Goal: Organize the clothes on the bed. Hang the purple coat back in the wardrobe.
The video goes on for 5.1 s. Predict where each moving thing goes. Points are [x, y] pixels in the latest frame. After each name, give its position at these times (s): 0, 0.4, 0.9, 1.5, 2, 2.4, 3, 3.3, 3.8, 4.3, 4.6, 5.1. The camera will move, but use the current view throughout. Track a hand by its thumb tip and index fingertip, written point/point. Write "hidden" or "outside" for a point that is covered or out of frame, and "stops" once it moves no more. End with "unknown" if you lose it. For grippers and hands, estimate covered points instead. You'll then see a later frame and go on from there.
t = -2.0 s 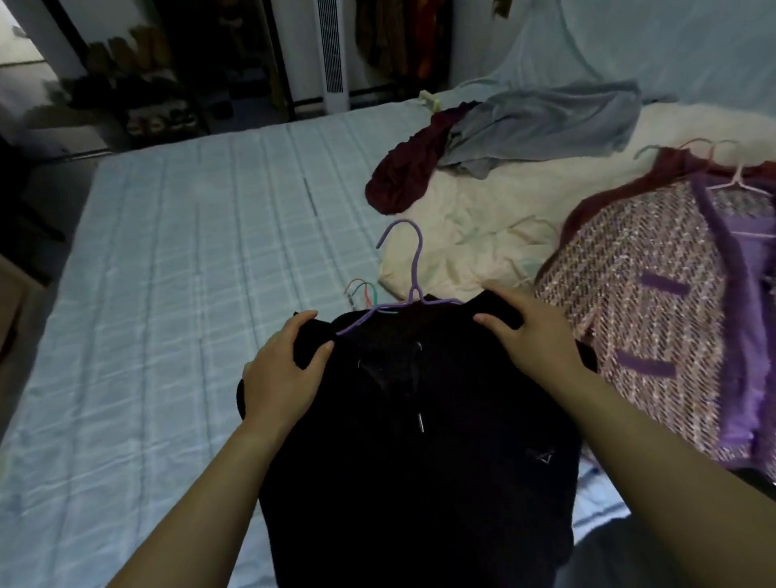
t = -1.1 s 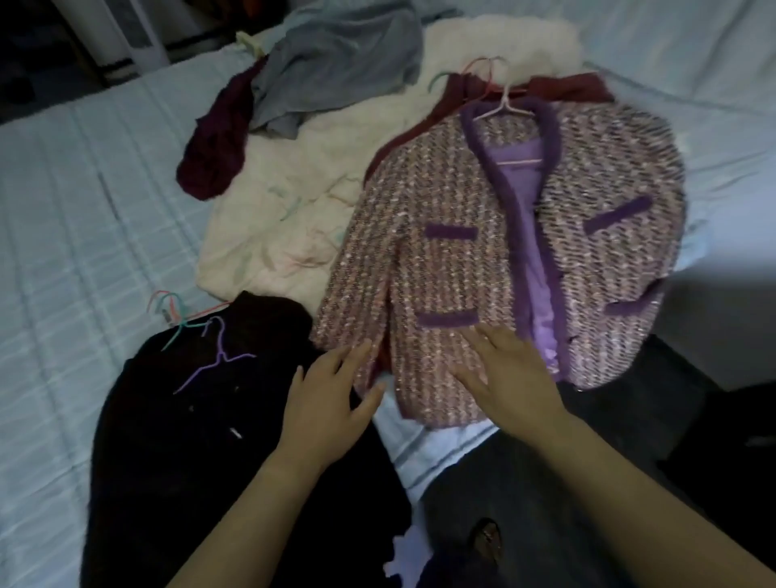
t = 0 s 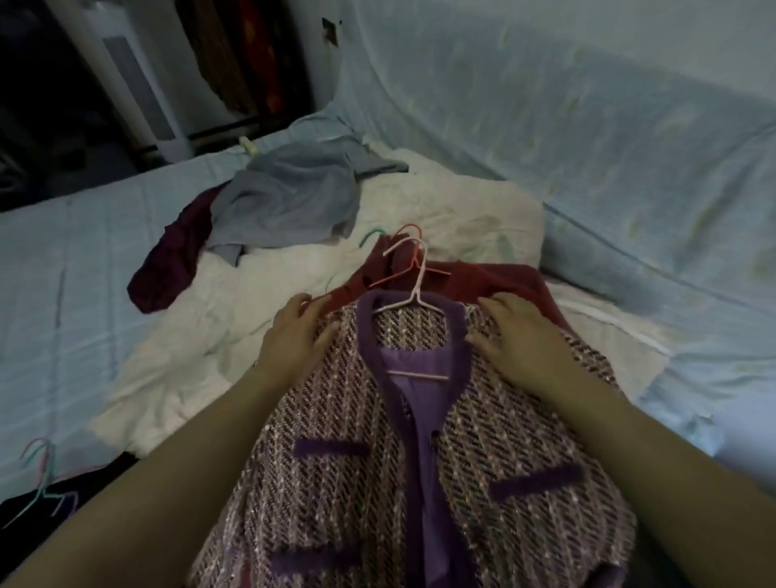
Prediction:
purple tweed coat on white hanger: [418, 461] [413, 465] [412, 513] outside outside hidden hidden hidden hidden hidden hidden hidden
left hand: [339, 322]/[327, 299] [351, 347]/[329, 351] [313, 487]/[268, 479] unknown
right hand: [468, 334]/[482, 296] [457, 337]/[456, 310] [413, 385]/[392, 355] unknown

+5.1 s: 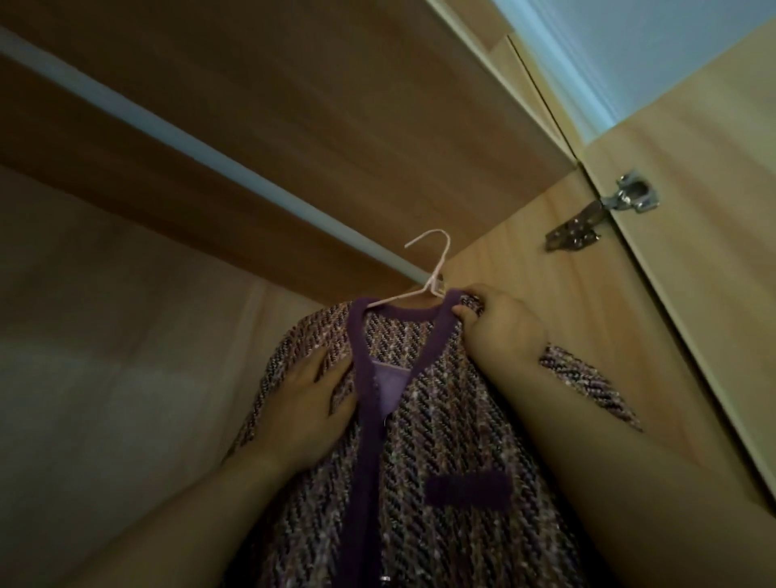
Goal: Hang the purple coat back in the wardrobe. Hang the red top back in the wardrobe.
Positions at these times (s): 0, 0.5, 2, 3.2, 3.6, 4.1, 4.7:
left hand: [362, 384]/[351, 344] [358, 408]/[351, 374] unknown
right hand: [459, 299]/[462, 288] [423, 323]/[425, 315] unknown

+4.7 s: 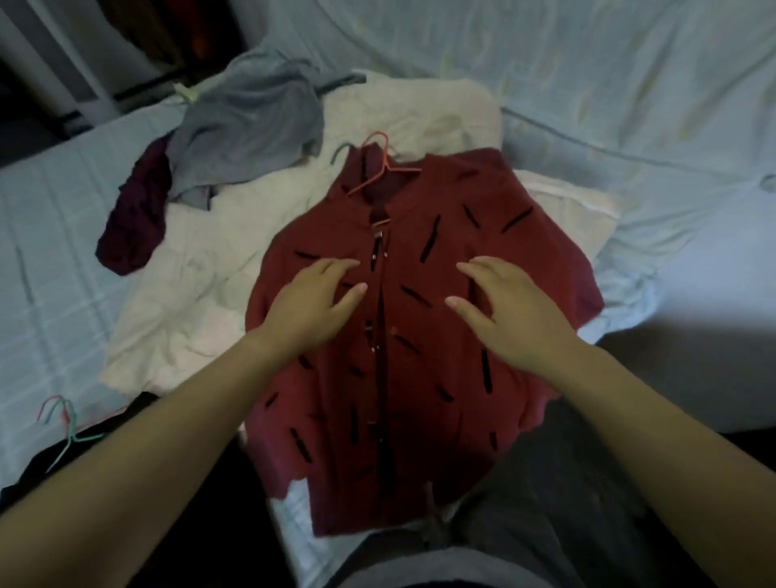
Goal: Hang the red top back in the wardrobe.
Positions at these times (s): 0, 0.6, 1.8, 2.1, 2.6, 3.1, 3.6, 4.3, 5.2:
red top with black dashes on orange hanger: [406, 333] [398, 322] [404, 388] [346, 468] outside outside hidden hidden hidden
left hand: [365, 287]/[356, 268] [332, 208]/[324, 209] [222, 405]/[210, 425] outside unknown
right hand: [452, 300]/[462, 263] [425, 186]/[426, 167] [326, 279]/[309, 265] [173, 428]/[137, 413] unknown

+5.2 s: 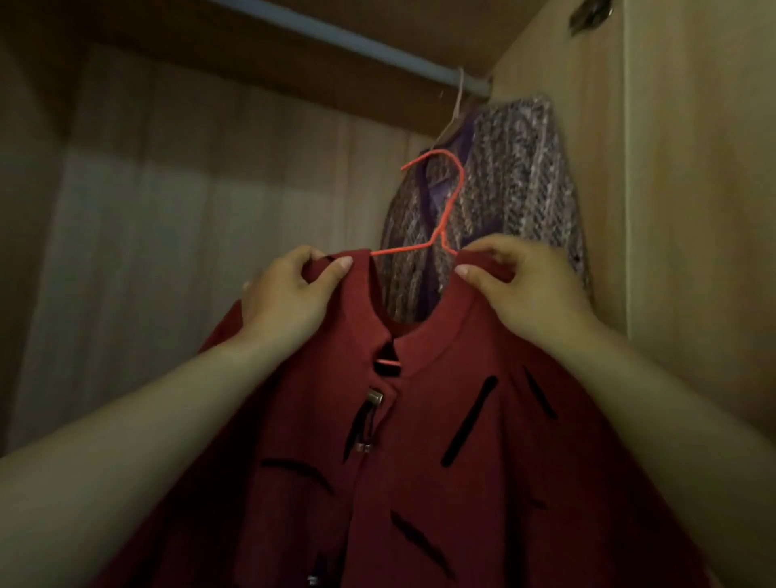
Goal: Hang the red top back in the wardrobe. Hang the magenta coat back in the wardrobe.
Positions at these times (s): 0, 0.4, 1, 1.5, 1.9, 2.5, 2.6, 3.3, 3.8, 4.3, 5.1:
red top with black dashes on orange hanger: [394, 461] [375, 315] [426, 218] [426, 215] [429, 241] [418, 336] [418, 336] hidden hidden hidden hidden
left hand: [347, 255]/[325, 282] [337, 189]/[326, 217] [382, 143]/[380, 132] [398, 169]/[392, 159] [400, 212]/[393, 193] [426, 399]/[429, 345] [423, 443]/[432, 385] unknown
right hand: [456, 266]/[458, 253] [437, 193]/[439, 180] [471, 92]/[469, 85] [446, 110]/[451, 102] [421, 183]/[434, 154] [458, 392]/[480, 339] [464, 439]/[491, 383] unknown

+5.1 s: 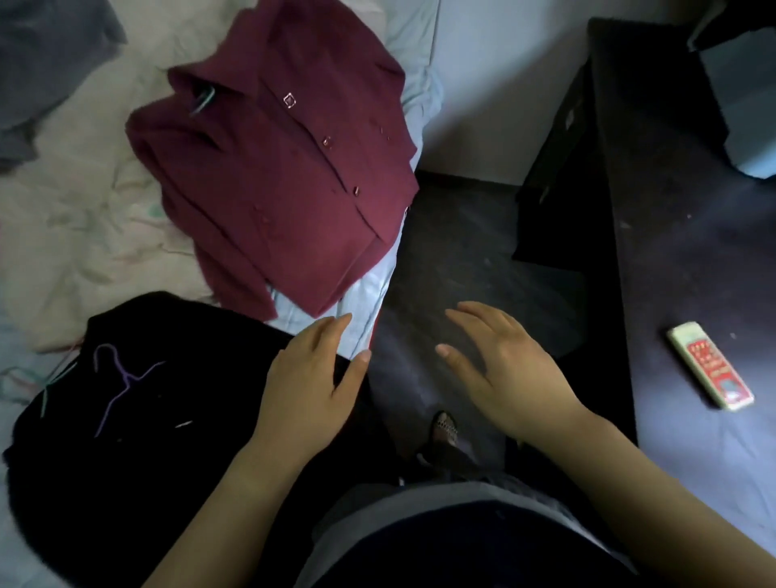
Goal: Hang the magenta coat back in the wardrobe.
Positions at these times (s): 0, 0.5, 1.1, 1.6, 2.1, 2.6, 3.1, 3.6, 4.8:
magenta coat on teal hanger: [291, 158] [291, 158] [315, 161] [282, 143] [278, 150] [279, 141] [310, 130] [412, 267] outside
left hand: [367, 352]/[351, 316] [328, 118]/[309, 119] [219, 67]/[192, 82] [182, 41]/[157, 70] [148, 30]/[130, 44] [166, 31]/[158, 56] [224, 30]/[199, 38] [485, 269]/[469, 296] unknown
right hand: [445, 348]/[447, 308] [364, 77]/[358, 78] [265, 72]/[245, 57] outside [217, 22]/[206, 18] [202, 13]/[191, 19] [230, 6]/[211, 8] [411, 152]/[384, 172] unknown

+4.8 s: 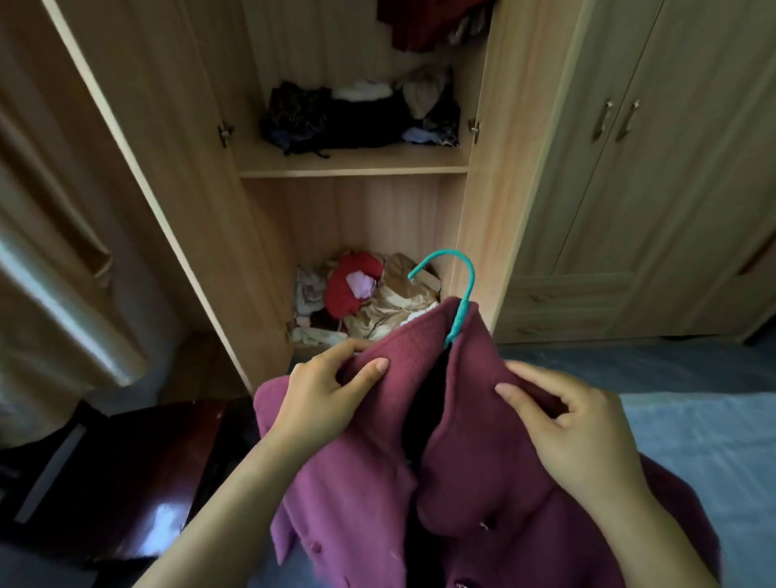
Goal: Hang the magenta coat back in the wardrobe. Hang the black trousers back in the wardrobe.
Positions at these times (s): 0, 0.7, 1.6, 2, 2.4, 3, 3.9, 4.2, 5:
magenta coat on teal hanger: [449, 503] [383, 199] outside outside outside outside outside stops
left hand: [384, 358]/[386, 349] [325, 36]/[328, 38] outside outside outside outside outside outside [377, 148]/[395, 150]
right hand: [501, 393]/[497, 363] [388, 46]/[392, 33] outside outside outside outside outside outside [381, 155]/[400, 162]

